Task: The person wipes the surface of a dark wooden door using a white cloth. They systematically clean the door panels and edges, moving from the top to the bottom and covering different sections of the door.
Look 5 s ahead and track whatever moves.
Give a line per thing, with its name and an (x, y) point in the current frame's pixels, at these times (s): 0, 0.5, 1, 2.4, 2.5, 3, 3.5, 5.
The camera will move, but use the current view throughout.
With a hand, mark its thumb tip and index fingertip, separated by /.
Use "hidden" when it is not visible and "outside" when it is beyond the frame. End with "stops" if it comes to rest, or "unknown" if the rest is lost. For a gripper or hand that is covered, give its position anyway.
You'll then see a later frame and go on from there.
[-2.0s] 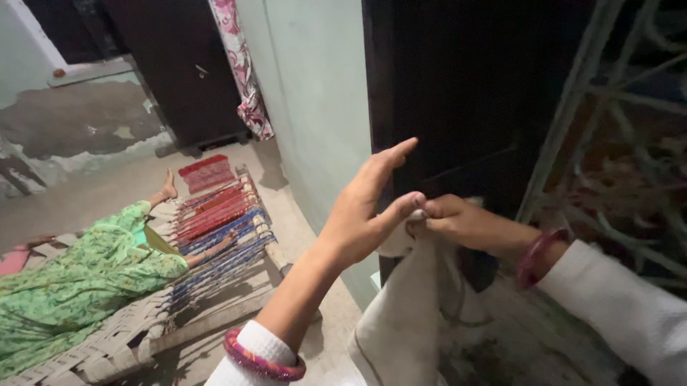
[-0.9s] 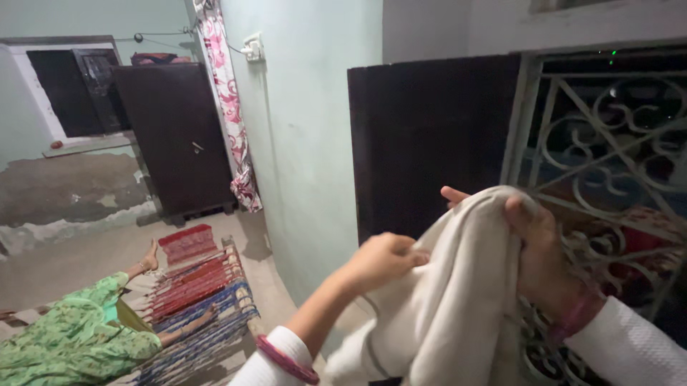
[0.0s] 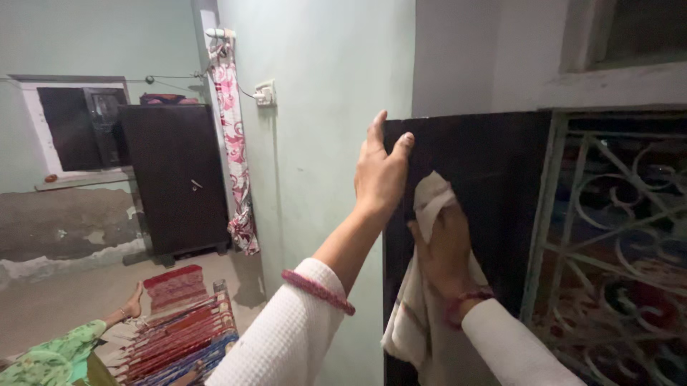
white cloth: (421, 284) (407, 317) (415, 265) (461, 209) (466, 219) (476, 242) (475, 279) (431, 229)
dark wooden shutter door: (467, 268) (456, 259) (469, 254) (445, 229) (447, 232) (465, 230) stops
left hand: (409, 135)/(379, 111) (391, 106)/(383, 114) (384, 117)/(377, 122) (408, 107)/(391, 135) (410, 107)/(392, 135) (405, 101)/(397, 100) (395, 109)/(384, 119) (391, 116)/(384, 127)
right hand: (409, 221)/(427, 199) (394, 312)/(384, 295) (401, 217)/(402, 190) (461, 136)/(491, 111) (477, 137)/(512, 118) (508, 166)/(503, 183) (497, 221)/(519, 215) (399, 221)/(419, 202)

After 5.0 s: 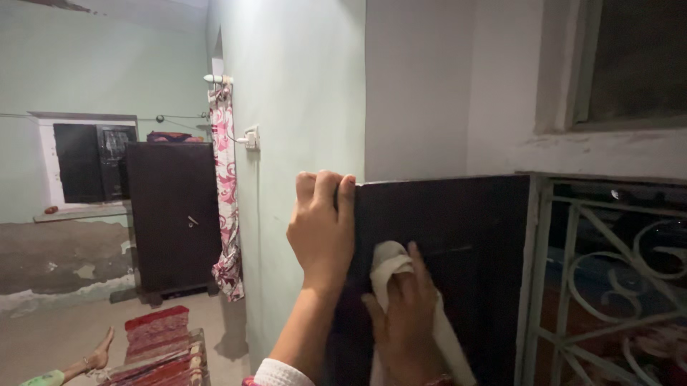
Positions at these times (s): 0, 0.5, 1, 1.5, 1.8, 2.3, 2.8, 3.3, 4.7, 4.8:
white cloth: (403, 306) (392, 330) (398, 380) outside outside outside (398, 372) (399, 363) outside outside
dark wooden shutter door: (435, 327) (429, 329) (424, 334) (427, 344) (430, 348) (433, 351) (429, 349) (433, 342) stops
left hand: (348, 177)/(342, 187) (347, 210)/(311, 177) (339, 222)/(307, 223) (341, 226)/(307, 224) (340, 228)/(302, 227) (336, 226)/(300, 224) (366, 278)/(293, 244) stops
right hand: (365, 294)/(391, 271) (351, 330)/(380, 326) (357, 382)/(382, 365) outside outside (420, 343)/(455, 316) (372, 285)/(403, 260) (373, 293)/(385, 268) (445, 336)/(473, 309) (445, 348)/(487, 320)

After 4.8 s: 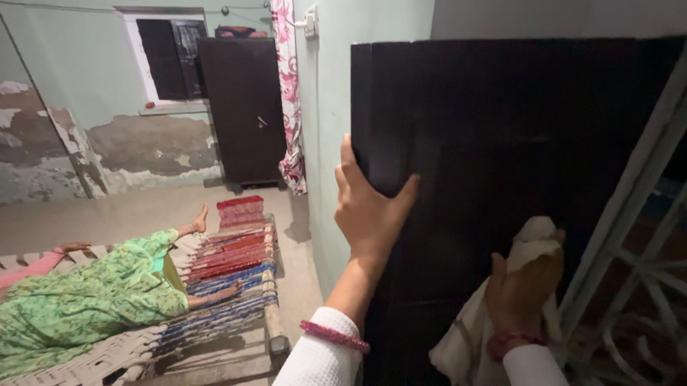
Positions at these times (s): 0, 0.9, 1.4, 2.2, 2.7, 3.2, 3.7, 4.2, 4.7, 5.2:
white cloth: (499, 311) (435, 286) (423, 320) (435, 357) (435, 369) (469, 377) (508, 375) (513, 297) (520, 333) (495, 344)
dark wooden shutter door: (483, 241) (475, 240) (472, 231) (477, 229) (474, 233) (471, 233) (467, 237) (464, 237) (472, 234) (468, 229)
left hand: (415, 179)/(341, 137) (412, 181)/(338, 139) (413, 181)/(337, 141) (416, 208)/(353, 186) (413, 208)/(354, 185) (413, 209)/(352, 187) (406, 210)/(349, 185) (404, 215)/(347, 193) (405, 212)/(344, 190) (406, 208)/(346, 182)
right hand: (495, 254)/(551, 232) (415, 248)/(423, 241) (396, 281)/(417, 277) (417, 332)/(415, 312) (423, 336)/(416, 315) (475, 326)/(471, 299) (514, 322)/(515, 291) (529, 214)/(574, 208) (531, 260)/(573, 255) (483, 311)/(512, 296)

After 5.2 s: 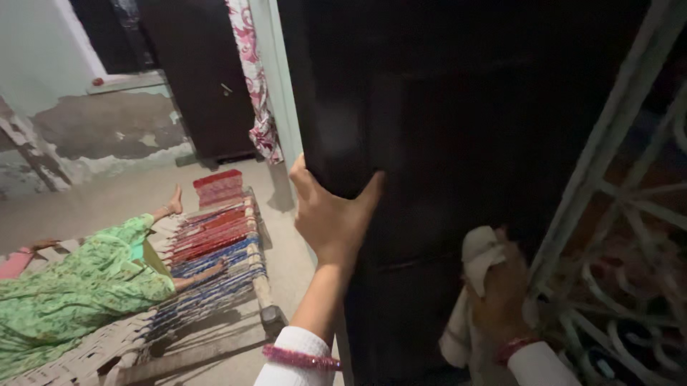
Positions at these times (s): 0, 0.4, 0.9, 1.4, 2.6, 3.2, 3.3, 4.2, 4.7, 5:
white cloth: (480, 300) (484, 279) (484, 262) (480, 260) (473, 269) (460, 289) (459, 292) (382, 305) (354, 263) (352, 250)
dark wooden shutter door: (445, 193) (436, 196) (448, 198) (441, 178) (428, 187) (416, 194) (413, 196) (367, 204) (378, 228) (385, 221)
left hand: (379, 176)/(309, 153) (376, 174)/(305, 153) (377, 166)/(307, 148) (362, 155)/(288, 151) (365, 171)/(300, 155) (348, 203)/(326, 173) (350, 207)/(332, 167) (354, 102)/(271, 48) (350, 86)/(300, 33) (350, 87)/(339, 66)
right hand: (467, 270)/(495, 252) (483, 219)/(515, 205) (478, 218)/(501, 205) (470, 221)/(488, 204) (473, 232)/(492, 234) (474, 238)/(509, 215) (476, 240)/(515, 217) (391, 274)/(413, 258) (338, 207)/(376, 178) (313, 186)/(351, 163)

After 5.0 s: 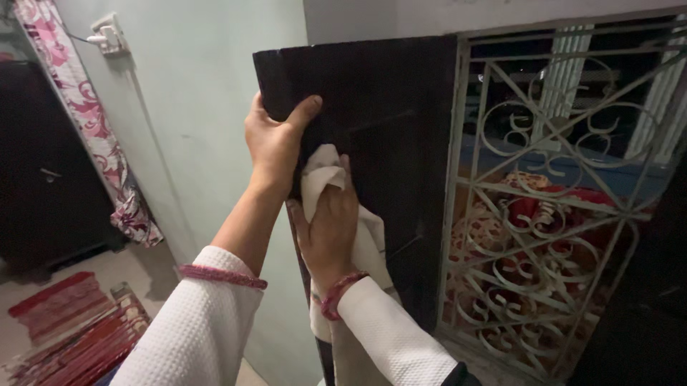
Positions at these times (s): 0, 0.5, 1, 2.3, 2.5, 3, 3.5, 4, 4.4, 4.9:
white cloth: (343, 247) (357, 282) (357, 310) (342, 305) (344, 305) (347, 296) (374, 277) (372, 283) (368, 298) (362, 288)
dark wooden shutter door: (367, 209) (371, 212) (372, 208) (348, 192) (348, 196) (355, 213) (379, 219) (382, 214) (373, 208) (365, 199)
left hand: (316, 100)/(294, 86) (320, 101)/(297, 87) (323, 97)/(300, 83) (334, 175)/(333, 167) (333, 174)/(333, 165) (331, 177)/(328, 169) (360, 185)/(354, 182) (358, 193)/(351, 190) (345, 191)/(339, 186) (339, 184)/(335, 178)
right hand: (290, 200)/(319, 170) (307, 247)/(326, 220) (315, 286)/(335, 264) (322, 265)/(361, 247) (323, 276)/(360, 256) (325, 282)/(357, 263) (346, 251)/(360, 219) (335, 267)/(353, 248) (334, 293)/(347, 275) (321, 272)/(344, 261)

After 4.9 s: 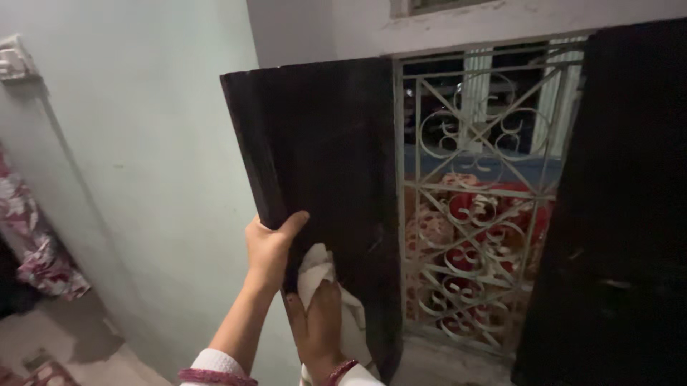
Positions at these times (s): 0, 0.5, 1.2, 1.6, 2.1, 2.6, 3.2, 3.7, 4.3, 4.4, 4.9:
white cloth: (331, 306) (328, 308) (335, 348) (342, 362) (353, 338) (370, 306) (374, 314) (364, 343) (333, 352) (326, 348) (332, 362)
dark wooden shutter door: (327, 225) (326, 227) (312, 227) (317, 233) (314, 232) (317, 230) (318, 227) (320, 231) (321, 226) stops
right hand: (291, 298)/(311, 283) (296, 282)/(322, 257) (309, 341)/(332, 324) (321, 356)/(346, 335) (339, 315)/(357, 307) (358, 275)/(378, 264) (381, 253)/(404, 256) (355, 297)/(371, 289) (298, 339)/(322, 314) (281, 339)/(308, 304) (294, 364)/(296, 342)

